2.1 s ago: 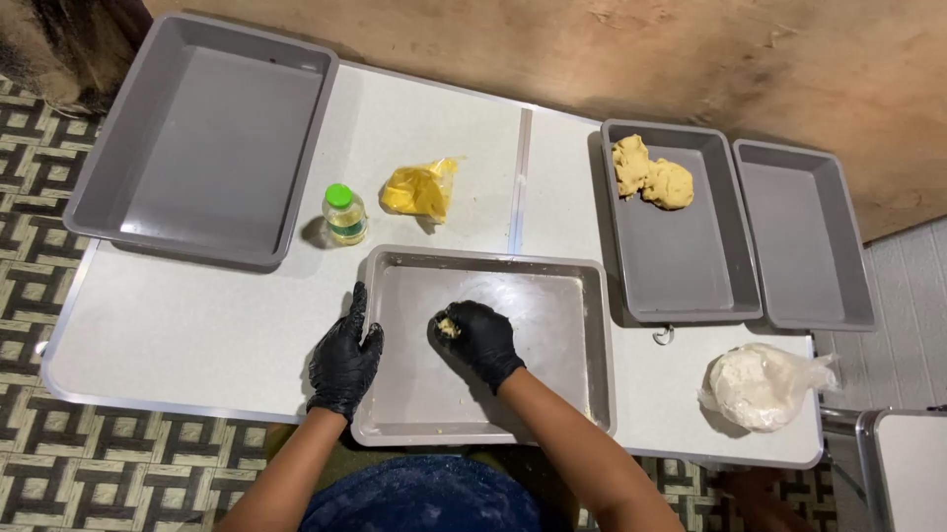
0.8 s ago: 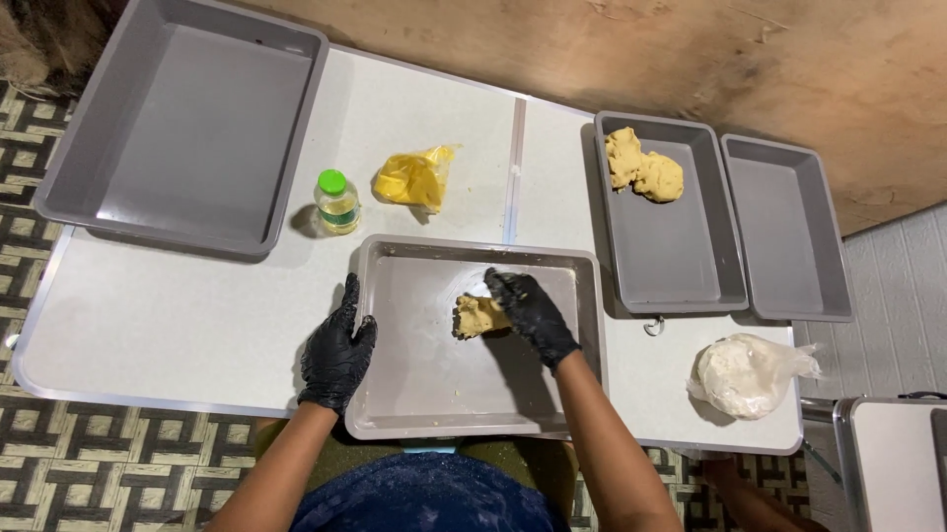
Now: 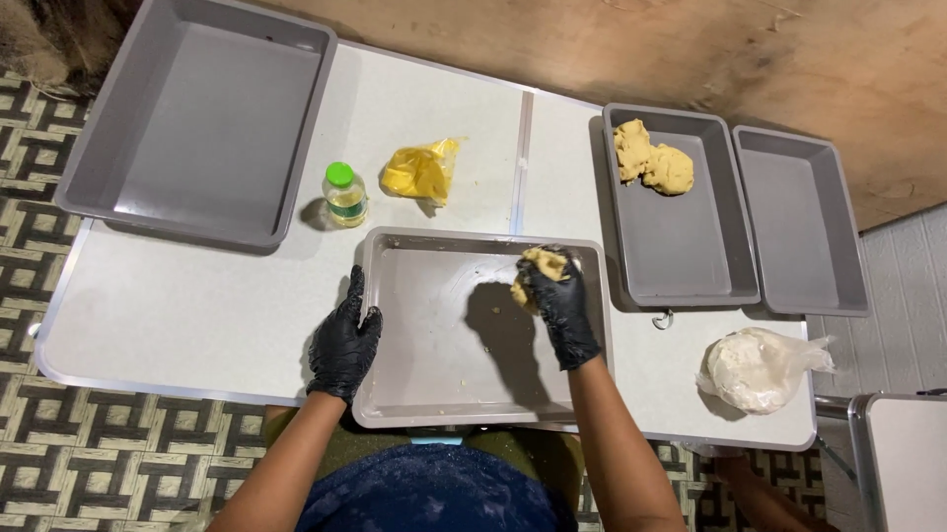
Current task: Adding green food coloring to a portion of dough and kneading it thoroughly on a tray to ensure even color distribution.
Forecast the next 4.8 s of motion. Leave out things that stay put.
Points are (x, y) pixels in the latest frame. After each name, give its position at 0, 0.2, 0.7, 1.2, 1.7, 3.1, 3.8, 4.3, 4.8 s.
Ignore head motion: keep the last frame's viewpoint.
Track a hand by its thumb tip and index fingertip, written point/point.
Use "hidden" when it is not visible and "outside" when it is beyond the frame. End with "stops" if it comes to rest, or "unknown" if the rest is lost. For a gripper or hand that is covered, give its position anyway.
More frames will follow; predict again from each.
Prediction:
small lump of yellow dough: (539, 272) (529, 276) (500, 308) (472, 310) (524, 283) (470, 307) (541, 271) (495, 302) (461, 301)
right hand: (516, 266)/(529, 252) (507, 288)/(538, 255) (528, 288)/(529, 273) (454, 329)/(466, 301) (506, 272)/(515, 267) (465, 311)/(469, 302) (512, 285)/(532, 263) (526, 278)/(528, 261) (446, 317)/(461, 291)

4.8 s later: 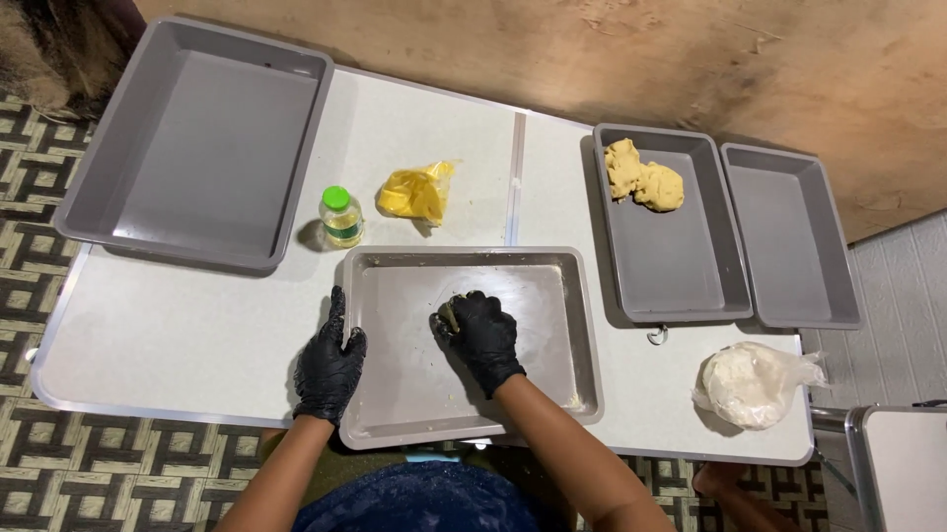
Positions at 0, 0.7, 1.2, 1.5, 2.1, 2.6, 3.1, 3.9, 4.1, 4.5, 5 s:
small lump of yellow dough: (456, 318) (553, 262) (479, 310) (478, 310) (447, 330) (537, 308) (486, 301) (456, 292) (468, 271) (479, 276) (414, 322)
right hand: (441, 334)/(456, 308) (542, 262)/(562, 249) (508, 313)/(492, 296) (497, 285)/(504, 274) (441, 339)/(444, 320) (532, 283)/(534, 268) (459, 333)/(457, 307) (443, 296)/(450, 286) (451, 272)/(461, 264) (462, 265)/(475, 250) (433, 322)/(429, 303)

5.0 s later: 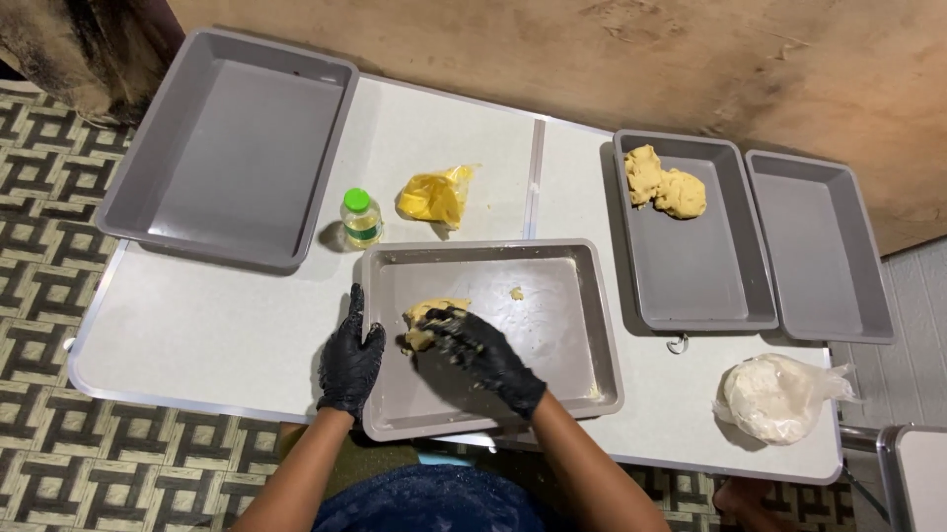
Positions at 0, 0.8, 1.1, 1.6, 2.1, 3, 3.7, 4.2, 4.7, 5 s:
small lump of yellow dough: (429, 321) (433, 325) (433, 325) (421, 334) (403, 322) (527, 385) (440, 309) (444, 390) (573, 343) (504, 286)
shallow gray-beige plastic tray: (487, 337) (483, 341) (486, 343) (486, 351) (489, 339) (502, 358) (499, 354) (503, 349) (507, 344) (497, 326)
left hand: (385, 316)/(372, 307) (381, 315)/(369, 305) (381, 321)/(366, 303) (374, 332)/(354, 290) (376, 319)/(372, 314) (394, 324)/(389, 320) (394, 322)/(388, 315) (394, 321)/(388, 316) (405, 328)/(397, 323) (405, 326)/(388, 311)
right hand: (447, 321)/(444, 302) (480, 385)/(487, 361) (470, 337)/(468, 316) (443, 316)/(444, 321) (390, 350)/(398, 317) (506, 393)/(509, 384) (428, 314)/(442, 304) (428, 421)/(437, 404) (551, 340)/(562, 332) (494, 283)/(501, 277)

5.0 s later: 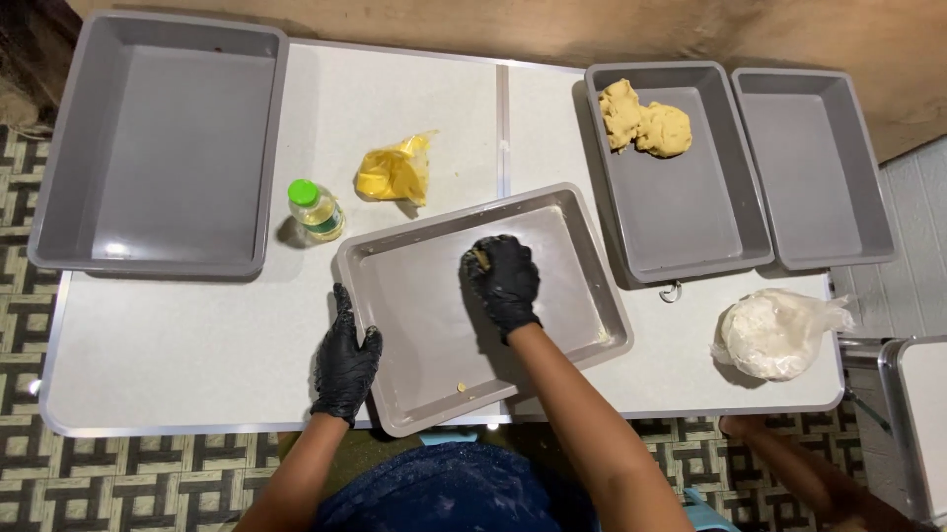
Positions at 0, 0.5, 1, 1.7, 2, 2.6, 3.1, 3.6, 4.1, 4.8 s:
small lump of yellow dough: (482, 260) (417, 310) (530, 339) (538, 340) stops
shallow gray-beige plastic tray: (479, 306) (477, 320) (489, 329) (485, 327) (482, 324) (477, 320) (487, 327) stops
right hand: (472, 259)/(479, 251) (402, 320)/(413, 311) (507, 348)/(516, 327) (573, 299)/(576, 268) (606, 372)/(600, 339) (573, 355)/(576, 332) (454, 386)/(442, 383) (413, 402)/(406, 396) (504, 405)/(504, 401) (574, 365)/(575, 356)

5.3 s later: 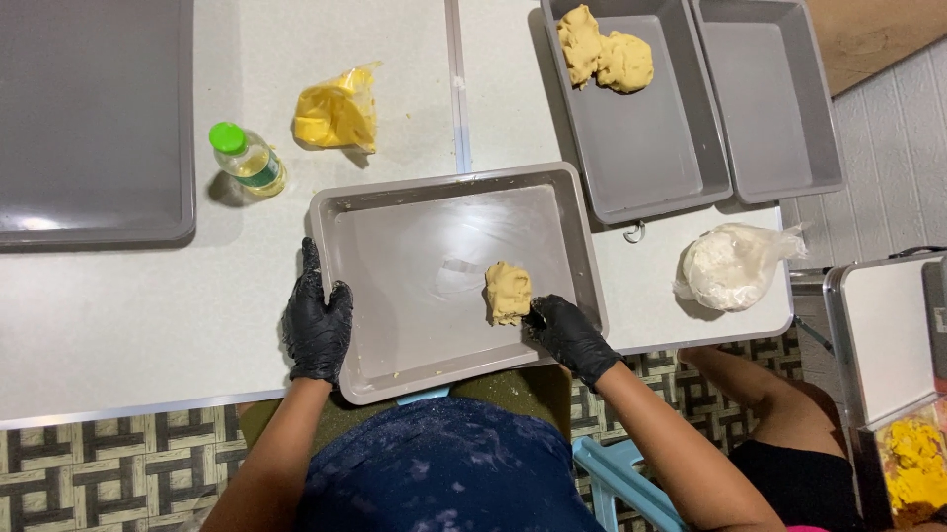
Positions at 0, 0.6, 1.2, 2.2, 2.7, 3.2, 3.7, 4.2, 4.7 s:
small lump of yellow dough: (507, 293) (507, 293) (500, 290) (488, 287) (500, 284) (487, 287) (464, 268) (550, 213) (476, 252)
left hand: (340, 281)/(314, 251) (345, 275)/(326, 262) (345, 277)/(322, 260) (345, 273)/(325, 263) (344, 277)/(325, 269) (342, 278)/(323, 263) (342, 277)/(324, 267) (340, 282)/(316, 266) (323, 294)/(282, 245)
right hand: (522, 323)/(526, 311) (529, 293)/(531, 279) (518, 281)/(518, 264) (488, 307)/(486, 268) (522, 241)/(520, 217) (498, 273)/(491, 246) (456, 275)/(466, 278) (534, 199)/(544, 186) (473, 251)/(476, 254)

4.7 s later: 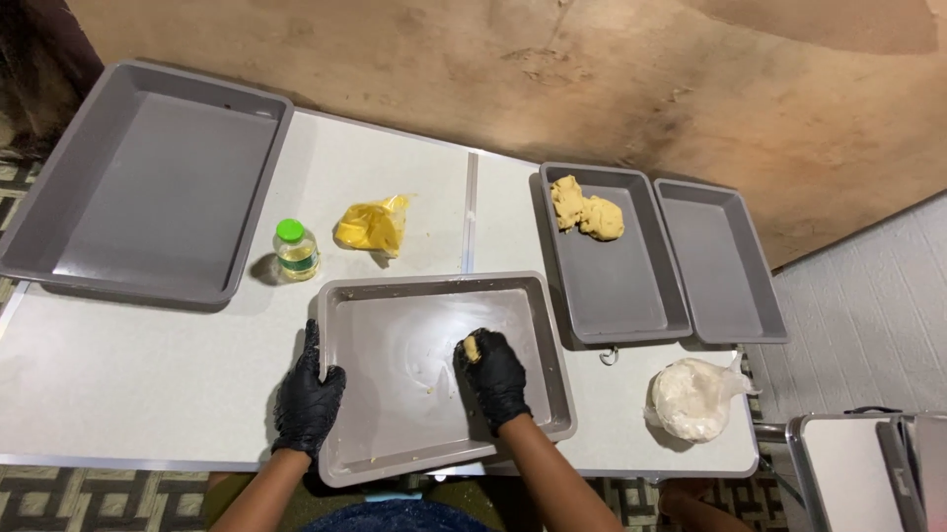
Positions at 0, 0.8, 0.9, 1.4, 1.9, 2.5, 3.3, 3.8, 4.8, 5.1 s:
small lump of yellow dough: (473, 350) (437, 368) (444, 345) (441, 361) (435, 362) (430, 370) (454, 309) (445, 340) (457, 347) (443, 341)
shallow gray-beige plastic tray: (442, 375) (436, 378) (433, 374) (421, 374) (421, 374) (421, 374) (426, 368) stops
left hand: (334, 369)/(309, 321) (329, 371)/(308, 319) (342, 363)/(324, 309) (446, 404)/(456, 347) (425, 383)/(448, 346) (421, 383)/(415, 347) (412, 467)/(429, 443) (405, 460)/(422, 446) (408, 465)/(423, 450) (411, 475)/(426, 451)
right hand: (469, 352)/(470, 356) (423, 361)/(427, 349) (426, 376)/(437, 333) (492, 404)/(492, 388) (427, 407)/(424, 404) (438, 378)/(430, 351) (457, 312)/(458, 291) (461, 322)/(462, 305) (475, 369)/(467, 355) (433, 336)/(445, 321)

